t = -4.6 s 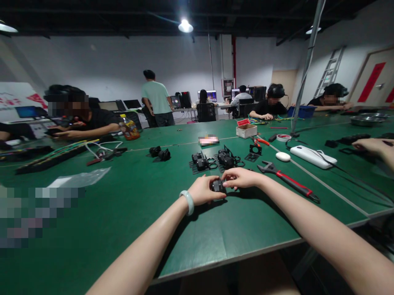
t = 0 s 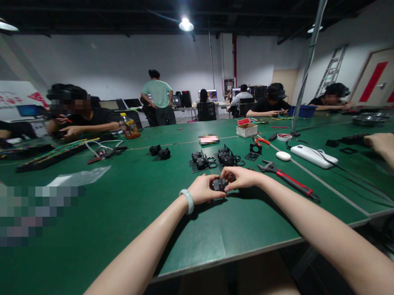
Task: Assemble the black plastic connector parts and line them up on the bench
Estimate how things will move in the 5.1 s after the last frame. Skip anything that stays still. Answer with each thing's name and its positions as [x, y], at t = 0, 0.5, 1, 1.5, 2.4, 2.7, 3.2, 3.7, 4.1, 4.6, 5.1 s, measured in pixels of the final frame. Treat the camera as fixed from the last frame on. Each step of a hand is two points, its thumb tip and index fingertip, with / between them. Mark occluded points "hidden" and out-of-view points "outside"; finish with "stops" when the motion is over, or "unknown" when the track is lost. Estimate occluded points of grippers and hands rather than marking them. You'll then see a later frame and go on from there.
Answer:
black plastic connector with bracket: [219, 185] [218, 185] [218, 185] [218, 186] [217, 187] [218, 192] [218, 190] [222, 192] [225, 196] stops
left hand: [226, 195]/[224, 183] [225, 195]/[223, 184] [226, 195]/[223, 184] [226, 195]/[223, 185] [225, 197]/[222, 185] [222, 204]/[222, 189] [225, 204]/[223, 190] [228, 206]/[224, 189] [234, 211]/[229, 192] stops
right hand: [228, 192]/[223, 181] [226, 190]/[223, 182] [225, 188]/[223, 185] [225, 186]/[224, 188] [230, 199]/[231, 193] [233, 221]/[238, 222] [235, 204]/[241, 204] [229, 203]/[225, 190] [237, 204]/[229, 194] [234, 165]/[237, 166] [235, 158]/[238, 162]

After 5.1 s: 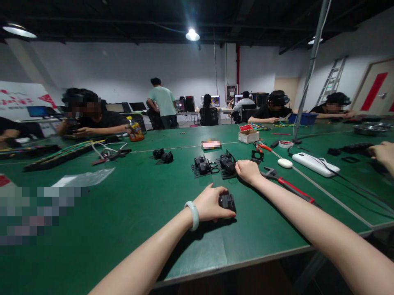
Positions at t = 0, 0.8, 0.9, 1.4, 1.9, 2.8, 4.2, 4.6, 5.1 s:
black plastic connector with bracket: [227, 202] [227, 202] [227, 203] [225, 199] [221, 193] [221, 198] [223, 199] [225, 197] [226, 195]
left hand: [236, 216]/[231, 197] [236, 216]/[231, 198] [236, 216]/[231, 198] [233, 211]/[228, 193] [228, 204]/[224, 189] [230, 211]/[226, 197] [230, 212]/[226, 189] [238, 212]/[230, 176] [235, 207]/[234, 179]
right hand: [238, 164]/[241, 167] [237, 169]/[240, 172] [236, 168]/[239, 171] [234, 174]/[239, 174] [231, 202]/[225, 188] [231, 206]/[228, 200] [231, 205]/[231, 198] stops

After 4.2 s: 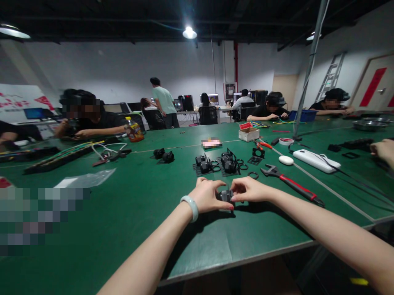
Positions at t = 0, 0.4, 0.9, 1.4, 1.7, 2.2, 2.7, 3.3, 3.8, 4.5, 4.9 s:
left hand: [234, 210]/[228, 187] [241, 209]/[232, 174] [238, 205]/[236, 176] stops
right hand: [234, 202]/[234, 196] [234, 201]/[232, 194] [233, 199]/[233, 195] [234, 201]/[231, 191] [235, 201]/[231, 190] [231, 193]/[233, 195] [234, 193]/[233, 191] [236, 202]/[231, 191] [233, 197]/[232, 192] [233, 188]/[236, 193] [239, 202]/[234, 189]

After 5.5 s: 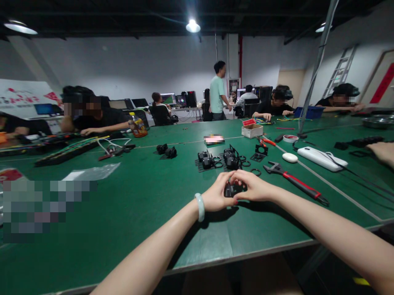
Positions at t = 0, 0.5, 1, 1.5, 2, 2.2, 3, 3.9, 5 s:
black plastic connector with bracket: [230, 190] [230, 190] [229, 190] [229, 190] [227, 190] [226, 187] [231, 179] [228, 181] [227, 181]
left hand: [238, 204]/[237, 174] [237, 204]/[238, 174] [236, 205]/[238, 174] [236, 204]/[237, 173] [234, 204]/[236, 172] [233, 201]/[235, 169] [238, 192]/[238, 162] [234, 191]/[235, 163] [237, 190]/[236, 165]
right hand: [236, 200]/[233, 188] [235, 199]/[232, 188] [235, 196]/[233, 189] [234, 194]/[233, 190] [232, 192]/[231, 190] [232, 190]/[231, 188] [235, 182]/[234, 181] [232, 178]/[232, 182] [235, 187]/[230, 178]

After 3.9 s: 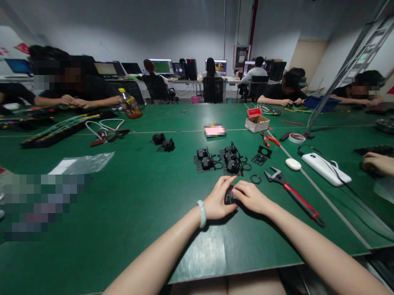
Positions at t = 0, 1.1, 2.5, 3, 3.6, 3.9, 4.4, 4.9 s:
left hand: [236, 207]/[239, 178] [239, 208]/[240, 180] [234, 209]/[234, 184] [235, 213]/[234, 189] stops
right hand: [234, 192]/[233, 195] [236, 203]/[232, 194] [234, 201]/[230, 193] [235, 203]/[231, 195] [235, 202]/[232, 196] [234, 198]/[232, 196] [237, 198]/[233, 191] [237, 203]/[232, 194]

